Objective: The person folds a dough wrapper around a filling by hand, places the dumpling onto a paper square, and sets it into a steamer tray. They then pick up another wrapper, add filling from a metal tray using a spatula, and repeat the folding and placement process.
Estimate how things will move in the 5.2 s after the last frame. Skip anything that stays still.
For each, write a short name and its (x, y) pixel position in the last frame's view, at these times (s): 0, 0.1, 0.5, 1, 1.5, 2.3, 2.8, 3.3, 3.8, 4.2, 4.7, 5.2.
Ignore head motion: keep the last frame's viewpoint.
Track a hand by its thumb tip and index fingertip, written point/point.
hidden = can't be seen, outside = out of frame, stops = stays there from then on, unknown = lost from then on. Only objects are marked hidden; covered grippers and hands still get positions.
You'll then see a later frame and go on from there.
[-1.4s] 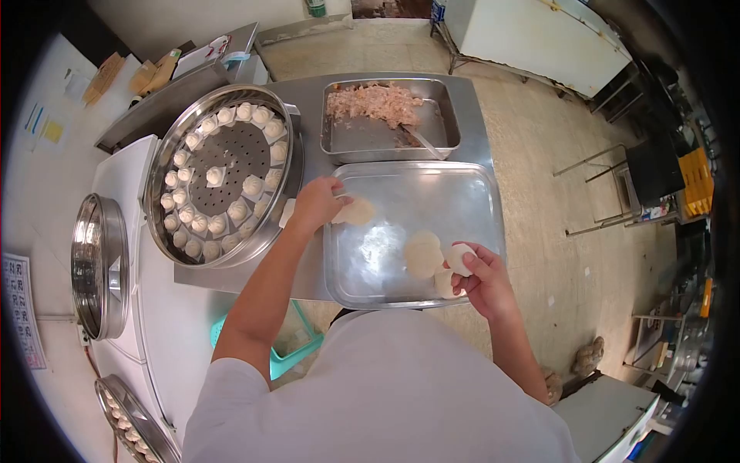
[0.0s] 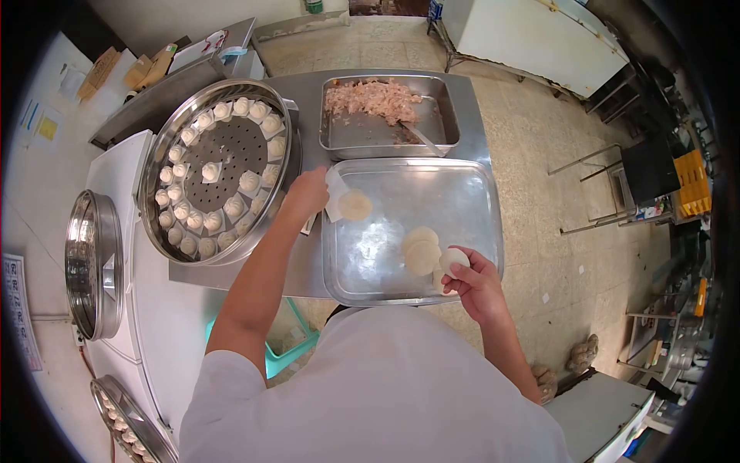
pleated white dumpling: (454, 262) (455, 263) (456, 265) (455, 264) (411, 225) (391, 208) (418, 243) (390, 248) (393, 227) (377, 228) stops
white paper square: (336, 185) (337, 185) (334, 182) (334, 190) (331, 194) (323, 188) (379, 239) (376, 239) (377, 230) (369, 231) (368, 230) (378, 229)
left hand: (325, 189)/(321, 178) (321, 189)/(318, 181) (318, 189)/(317, 177) (326, 200)/(320, 187) (328, 206)/(317, 188) (318, 196)/(313, 180) (378, 243)/(374, 228) (373, 241)/(364, 230) (374, 243)/(372, 236) (365, 252)/(366, 240) (362, 250)/(365, 227) (362, 245)/(364, 219)
right hand: (454, 264)/(449, 249) (454, 265)/(449, 251) (456, 266)/(452, 252) (456, 265)/(450, 251) (410, 225)/(404, 217) (387, 210)/(385, 201) (415, 243)/(415, 230) (391, 253)/(386, 242) (391, 234)/(390, 221) (380, 237)/(378, 219) (379, 241)/(376, 220) (401, 236)/(403, 209)

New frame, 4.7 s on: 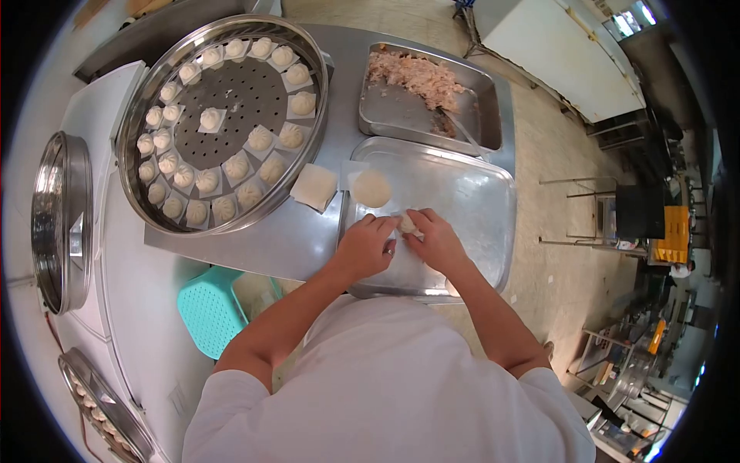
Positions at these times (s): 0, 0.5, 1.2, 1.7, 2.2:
pleated white dumpling: (408, 223) (410, 224) (412, 233) (412, 236) (418, 239)
white paper square: (400, 223) (414, 226) (409, 238) (410, 241) (416, 246)
left hand: (390, 244)/(399, 220) (393, 239)/(402, 212) (353, 293)/(340, 272) (346, 317)/(329, 302) (360, 293)/(353, 279)
right hand: (409, 237)/(409, 213) (435, 237)/(442, 209) (419, 247)/(412, 224) (424, 245)/(413, 217) (419, 248)/(411, 225)

